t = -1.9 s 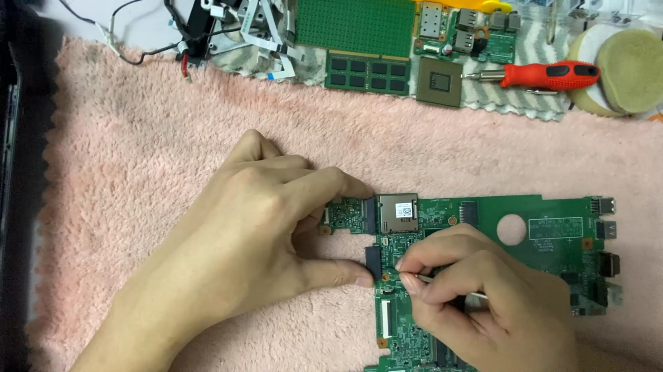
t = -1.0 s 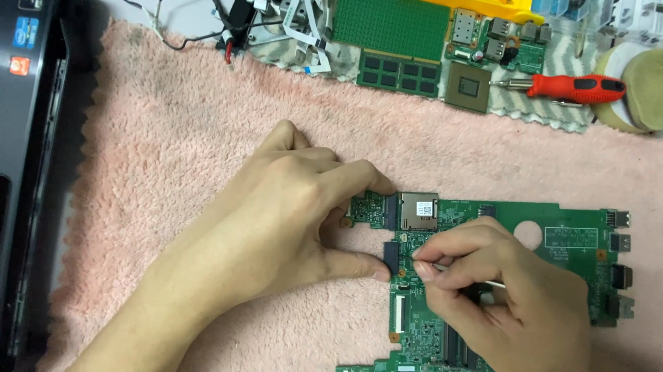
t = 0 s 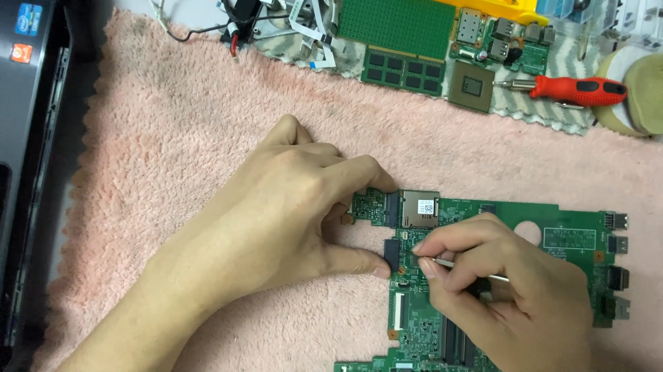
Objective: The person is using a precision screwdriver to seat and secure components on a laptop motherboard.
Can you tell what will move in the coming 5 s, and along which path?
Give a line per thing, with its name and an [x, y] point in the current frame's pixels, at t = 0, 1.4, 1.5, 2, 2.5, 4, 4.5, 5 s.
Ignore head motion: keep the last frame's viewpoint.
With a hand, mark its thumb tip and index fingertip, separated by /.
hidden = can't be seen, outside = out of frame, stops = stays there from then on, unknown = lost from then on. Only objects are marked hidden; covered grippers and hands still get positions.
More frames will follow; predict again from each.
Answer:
green laptop motherboard: [471, 300] [474, 300] [475, 301] [477, 296] [480, 295] [473, 289] [472, 297] [481, 309]
thin silver precision screwdriver: [451, 265] [450, 260] [451, 260] [450, 256] [454, 256] [440, 245] [443, 245] [448, 243]
right hand: [426, 263]/[450, 283] [424, 254]/[456, 275] [423, 256]/[456, 275] [425, 252]/[459, 272] [432, 255]/[466, 277] [423, 252]/[463, 278] [420, 243]/[465, 253] [424, 242]/[470, 257]

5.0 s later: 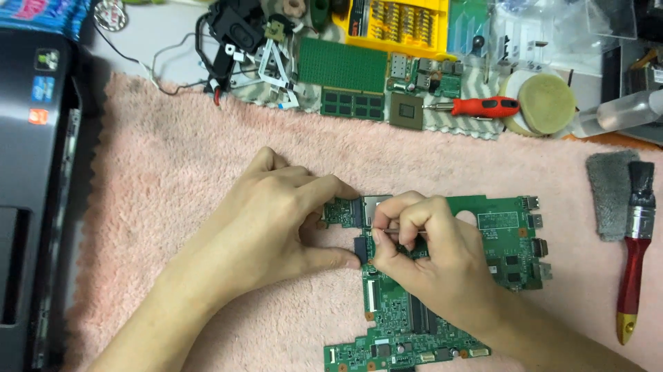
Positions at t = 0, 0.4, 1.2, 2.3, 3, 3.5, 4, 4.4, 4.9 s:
green laptop motherboard: [427, 279] [429, 282] [426, 277] [420, 274] [418, 273] [419, 265] stops
thin silver precision screwdriver: [397, 231] [395, 230] [399, 231] [400, 236] [403, 236] [378, 192] [374, 182] [370, 174] [371, 176]
left hand: [356, 274]/[354, 201] [356, 274]/[354, 203] [355, 272]/[353, 201] [353, 272]/[350, 199] [353, 272]/[350, 199] [351, 270]/[349, 199] [355, 269]/[339, 208] [356, 266]/[347, 201] [355, 269]/[353, 199]
right hand: [380, 234]/[412, 240] [379, 233]/[409, 238] [381, 236]/[414, 236] [382, 240]/[422, 244] [382, 236]/[426, 250] [383, 208]/[384, 188] [369, 208]/[366, 195] [368, 209]/[370, 197] [367, 206]/[370, 191]

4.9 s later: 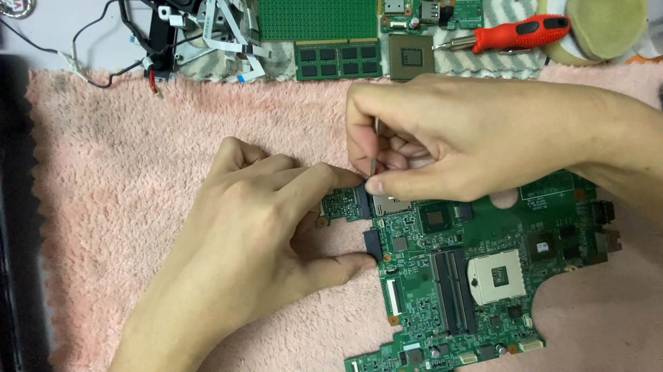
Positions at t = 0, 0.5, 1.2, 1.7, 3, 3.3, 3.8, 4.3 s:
green laptop motherboard: [456, 255] [456, 253] [455, 254] [455, 254] [466, 265] [463, 260] [469, 278] [409, 273]
thin silver precision screwdriver: [375, 150] [377, 153] [375, 154] [373, 170] [556, 211] [563, 258] [599, 284] outside
left hand: [368, 270]/[355, 185] [370, 269]/[356, 186] [370, 271]/[354, 185] [367, 268]/[344, 195] [380, 288]/[370, 190] [382, 295]/[381, 187] [417, 330]/[393, 197] [353, 293]/[333, 236]
right hand: [375, 190]/[377, 170] [377, 193]/[376, 169] [374, 193]/[378, 165] [376, 202]/[378, 178] [531, 239]/[522, 212] [540, 274]/[516, 221] [593, 309]/[560, 271] [650, 324]/[610, 291]

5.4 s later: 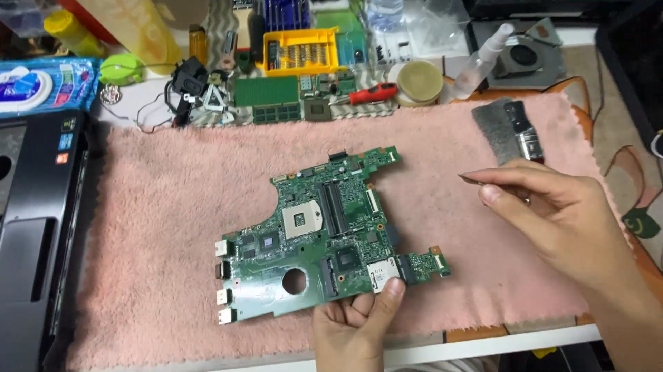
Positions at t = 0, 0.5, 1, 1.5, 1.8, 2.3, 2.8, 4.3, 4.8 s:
green laptop motherboard: [327, 236] [324, 242] [326, 252] [328, 259] stops
thin silver precision screwdriver: [487, 186] [480, 184] [418, 216] [404, 212] [396, 221] [396, 225] stops
right hand: [487, 195]/[474, 174] [476, 200]/[459, 180] [405, 232]/[409, 226] [385, 222]/[403, 211] [373, 226]/[396, 221] [376, 232]/[398, 225] [375, 231]/[397, 223] [378, 238]/[400, 233] [376, 235]/[400, 232]

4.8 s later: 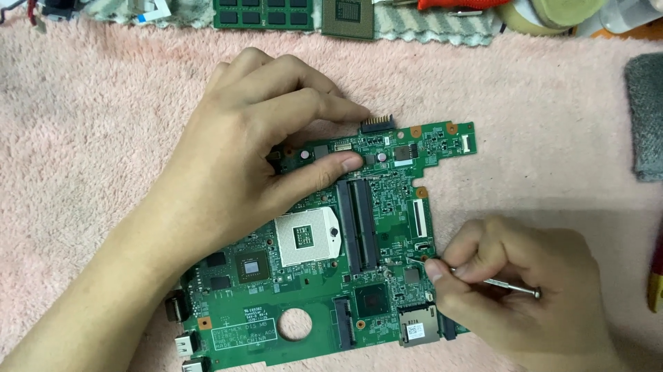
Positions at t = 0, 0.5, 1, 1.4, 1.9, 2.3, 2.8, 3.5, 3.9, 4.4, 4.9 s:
green laptop motherboard: [341, 271] [342, 270] [348, 269] [349, 268] [348, 269] [350, 271] [364, 302] [370, 305] [355, 296] [346, 272] [343, 267]
thin silver precision screwdriver: [474, 277] [475, 274] [480, 274] [476, 271] [476, 272] [479, 272] [517, 217] [554, 213] [517, 266] [502, 268] [484, 247]
left hand: [364, 162]/[368, 113] [366, 165]/[369, 115] [369, 164]/[372, 115] [370, 165]/[373, 115] [365, 158]/[370, 124] [370, 159]/[372, 122] [391, 288]/[362, 128] [399, 324]/[387, 142] [392, 311]/[371, 109] [388, 286]/[378, 131] [383, 282]/[367, 142]
right hand: [429, 270]/[482, 293] [429, 267]/[486, 292] [431, 265]/[485, 289] [430, 264]/[485, 290] [427, 264]/[489, 291] [433, 264]/[492, 285] [492, 237]/[469, 218] [550, 221]/[521, 207] [469, 285]/[509, 278] [458, 269]/[496, 280] [443, 253]/[466, 246]

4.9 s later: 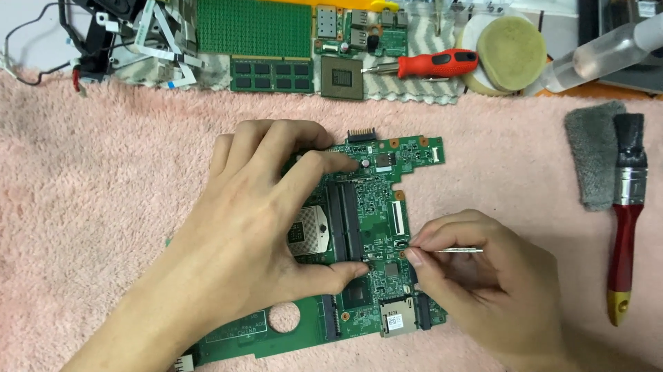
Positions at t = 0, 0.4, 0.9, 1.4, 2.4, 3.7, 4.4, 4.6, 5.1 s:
thin silver precision screwdriver: [441, 250] [426, 252] [431, 255] [426, 255] [433, 252] [429, 251] [432, 251] [432, 251] [439, 249]
left hand: [362, 276]/[346, 167] [369, 273]/[349, 158] [371, 270]/[350, 156] [373, 271]/[350, 156] [372, 271]/[349, 158] [376, 271]/[352, 152] stops
right hand: [412, 257]/[427, 249] [407, 254]/[426, 262] [407, 253]/[426, 272] [401, 257]/[424, 272] [408, 253]/[451, 277] [402, 247]/[462, 285] [402, 245]/[466, 287] [403, 247]/[465, 286] [411, 245]/[474, 283]

